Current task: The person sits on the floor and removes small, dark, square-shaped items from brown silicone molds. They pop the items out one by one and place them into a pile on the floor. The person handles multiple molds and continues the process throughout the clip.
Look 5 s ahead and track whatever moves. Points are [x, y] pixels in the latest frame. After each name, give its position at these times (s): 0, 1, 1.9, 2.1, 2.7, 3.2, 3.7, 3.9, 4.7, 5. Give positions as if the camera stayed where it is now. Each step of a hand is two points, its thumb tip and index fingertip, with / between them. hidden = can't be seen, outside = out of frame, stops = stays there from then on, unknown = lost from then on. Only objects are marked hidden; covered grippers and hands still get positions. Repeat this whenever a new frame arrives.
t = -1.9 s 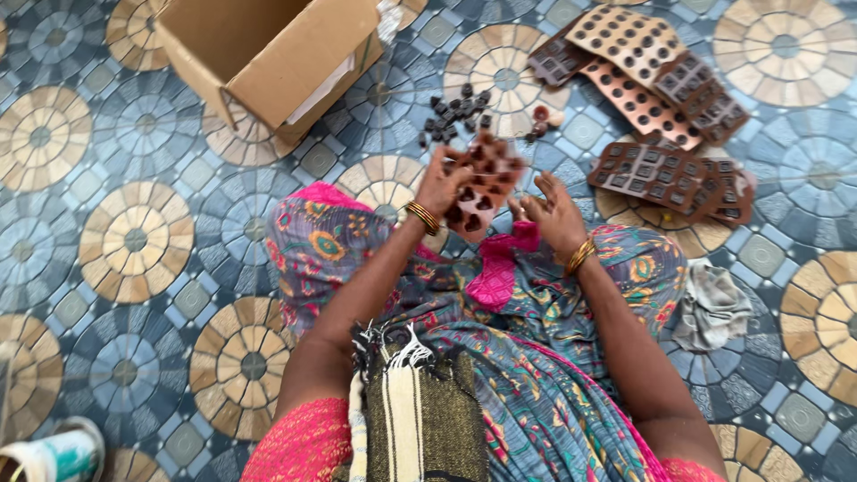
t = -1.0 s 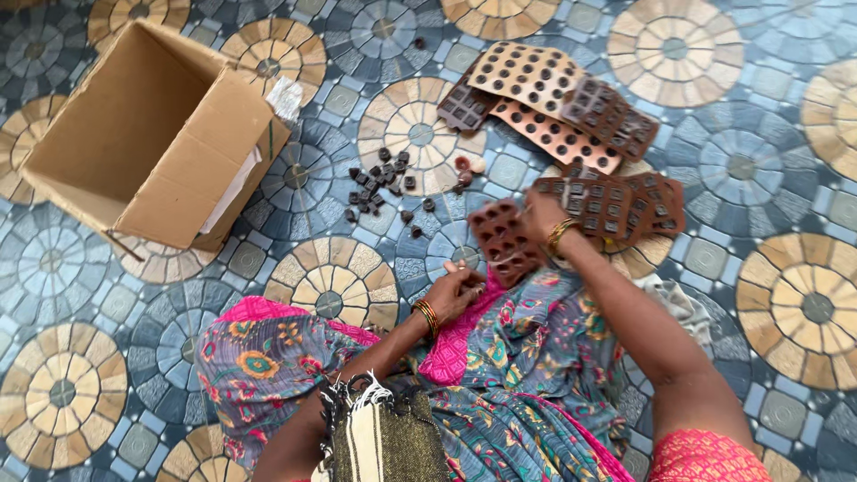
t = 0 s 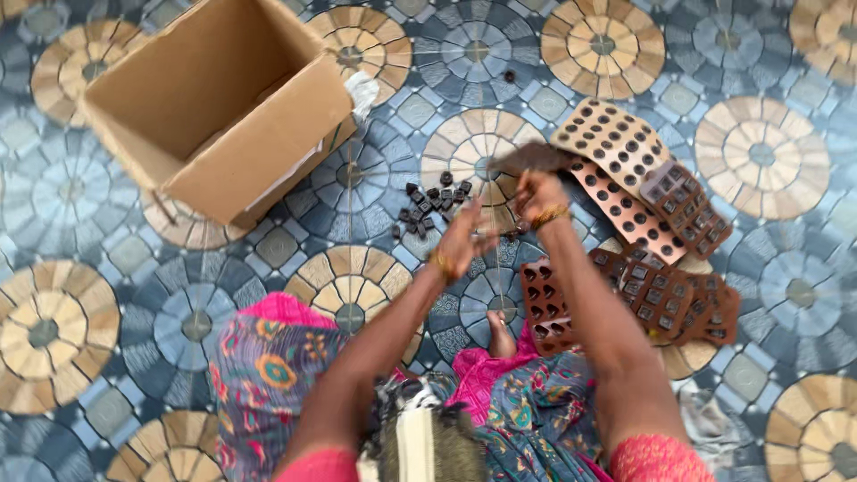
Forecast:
brown square-cavity silicone mold: [530, 159] [430, 238] [433, 230] [427, 230] [416, 230] [428, 233] [427, 235] [423, 237] [424, 241] [420, 245]
left hand: [472, 203]/[475, 205] [427, 251]/[419, 245] [417, 253]/[415, 250] [415, 255]/[413, 254] [410, 255]/[406, 252] [418, 259]/[409, 247] [415, 259]/[415, 255] [412, 260]/[411, 256] [415, 260]/[408, 250] [408, 258]/[400, 250]
right hand: [526, 170]/[528, 176] [427, 268]/[437, 251] [437, 248]/[439, 243] [425, 259]/[428, 245] [430, 250]/[431, 244] [427, 258]/[430, 243] [430, 264]/[434, 248] [430, 256]/[430, 246] [426, 263]/[426, 247] [430, 254]/[427, 242]

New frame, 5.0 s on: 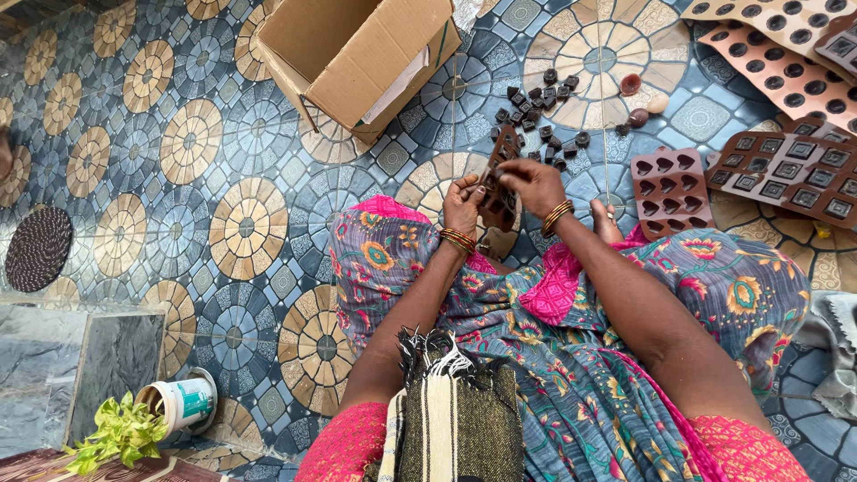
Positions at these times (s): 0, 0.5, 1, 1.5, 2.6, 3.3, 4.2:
brown square-cavity silicone mold: [501, 177] [490, 179] [488, 173] [485, 179] [479, 181] [498, 186] [490, 211]
left hand: [483, 189]/[475, 179] [471, 180]/[464, 173] [488, 186]/[471, 172] [478, 183]/[462, 173] [485, 190]/[460, 169] [492, 202]/[477, 172] [486, 197]/[479, 182]
right hand: [505, 181]/[502, 168] [497, 194]/[498, 175] [500, 192]/[502, 175] [516, 179]/[517, 162] [503, 187]/[503, 178] [514, 176]/[523, 167] [494, 200]/[493, 178]

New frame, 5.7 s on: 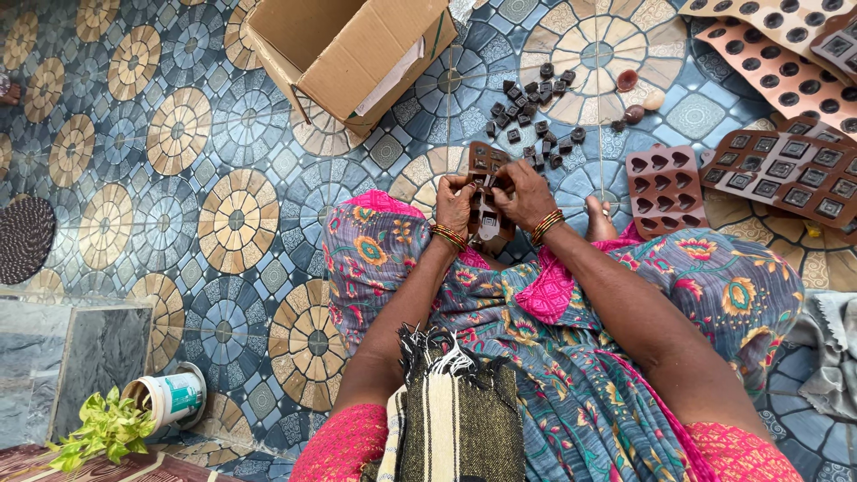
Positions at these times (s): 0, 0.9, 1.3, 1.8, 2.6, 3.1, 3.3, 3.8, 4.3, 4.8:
left hand: [474, 184]/[464, 181] [486, 181]/[489, 184] [486, 187]/[478, 178] [484, 195]/[483, 183] [485, 200]/[482, 178] [486, 203]/[482, 176] [486, 203]/[481, 173] [493, 203]/[490, 184] [488, 204]/[487, 183] [497, 200]/[491, 184]
right hand: [496, 191]/[503, 176] [514, 176]/[516, 168] [497, 195]/[502, 173] [499, 191]/[503, 182] [500, 185]/[504, 167] [515, 179]/[514, 172] [527, 166]/[523, 161] [496, 193]/[499, 171] [508, 175]/[505, 163] [491, 195]/[491, 170]

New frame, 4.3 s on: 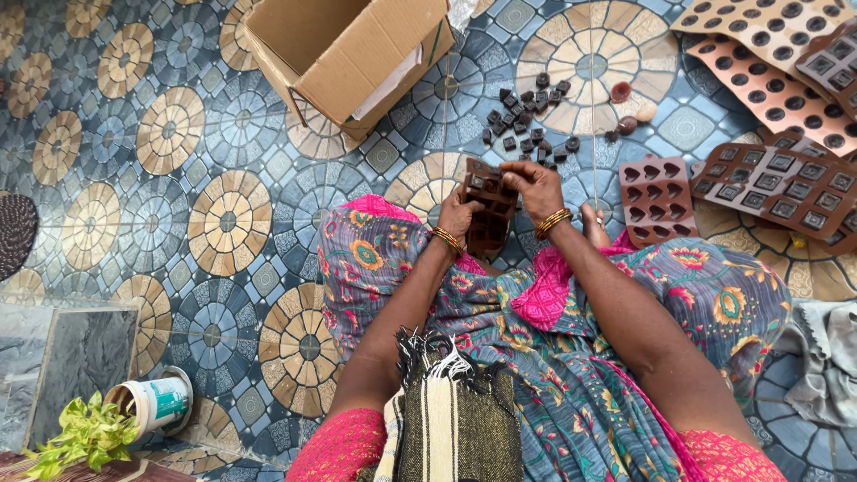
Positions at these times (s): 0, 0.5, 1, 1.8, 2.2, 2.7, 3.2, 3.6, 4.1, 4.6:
brown square-cavity silicone mold: [489, 205] [489, 210] [491, 211] [500, 212] [498, 216] stops
left hand: [483, 206]/[482, 185] [492, 203]/[486, 187] [485, 204]/[488, 189] [482, 188]/[483, 177] [490, 193]/[475, 182] [484, 198]/[481, 189] [474, 188]/[469, 184] [473, 183]/[479, 174] [486, 195]/[481, 182] [480, 195]/[471, 180]
right hand: [504, 178]/[501, 166] [487, 197]/[488, 173] [500, 184]/[495, 174] [509, 187]/[514, 173] [498, 187]/[493, 172] [495, 200]/[494, 178] [507, 176]/[509, 161] [496, 191]/[496, 168] [490, 195]/[496, 174] [515, 176]/[515, 161]

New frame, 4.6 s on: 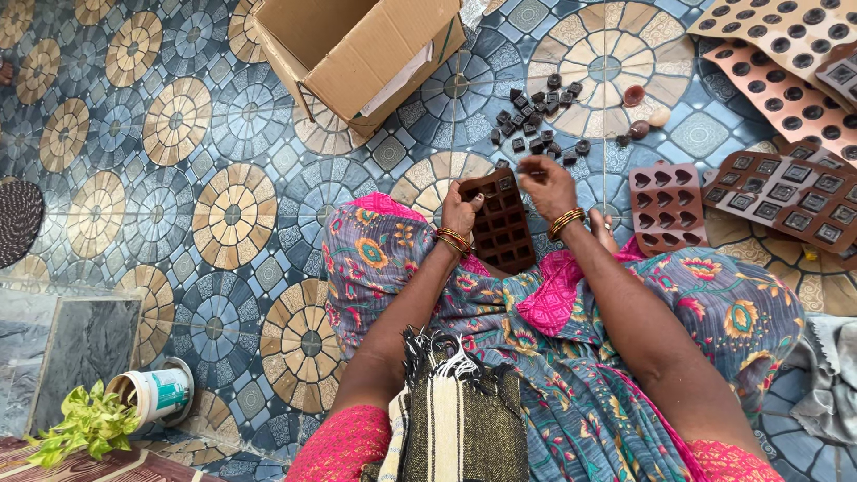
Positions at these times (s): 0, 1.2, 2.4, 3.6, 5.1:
brown square-cavity silicone mold: [499, 220] [499, 225] [439, 160] [429, 144] [406, 122]
pile of small dark square pieces: [538, 120] [538, 120] [536, 118] [537, 110] [530, 78]
left hand: [484, 195]/[476, 180] [489, 193]/[487, 186] [443, 153]/[437, 149] [443, 144]/[443, 144] [418, 129]/[421, 129]
right hand: [521, 178]/[521, 163] [508, 188]/[506, 175] [539, 159]/[589, 151] [594, 95]/[619, 75] [498, 138]/[482, 120]

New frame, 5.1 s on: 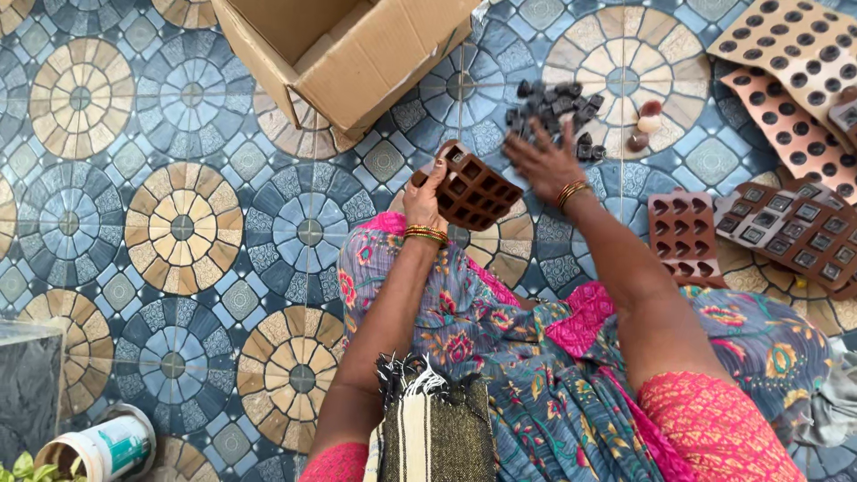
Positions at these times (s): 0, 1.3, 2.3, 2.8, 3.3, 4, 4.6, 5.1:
brown square-cavity silicone mold: [470, 187] [541, 266] [556, 272] [533, 283] stops
brown square-cavity silicone mold: [793, 237] [793, 237] [783, 247] [787, 242] [660, 224] [506, 240] [503, 216] [521, 211]
pile of small dark square pieces: [554, 115] [551, 158] stops
left hand: [439, 162]/[439, 161] [501, 243]/[484, 216] [492, 244]/[479, 223] [493, 244]/[479, 229] [500, 214]/[518, 210] [484, 217]/[472, 193] [496, 216]/[487, 189] [496, 211]/[488, 197]
right hand: [516, 175]/[500, 151] [609, 234]/[613, 218] [753, 227]/[736, 230] [789, 227]/[778, 220] [679, 222]/[688, 190] [532, 225]/[538, 212] [508, 230]/[517, 207] [538, 211]/[552, 184]

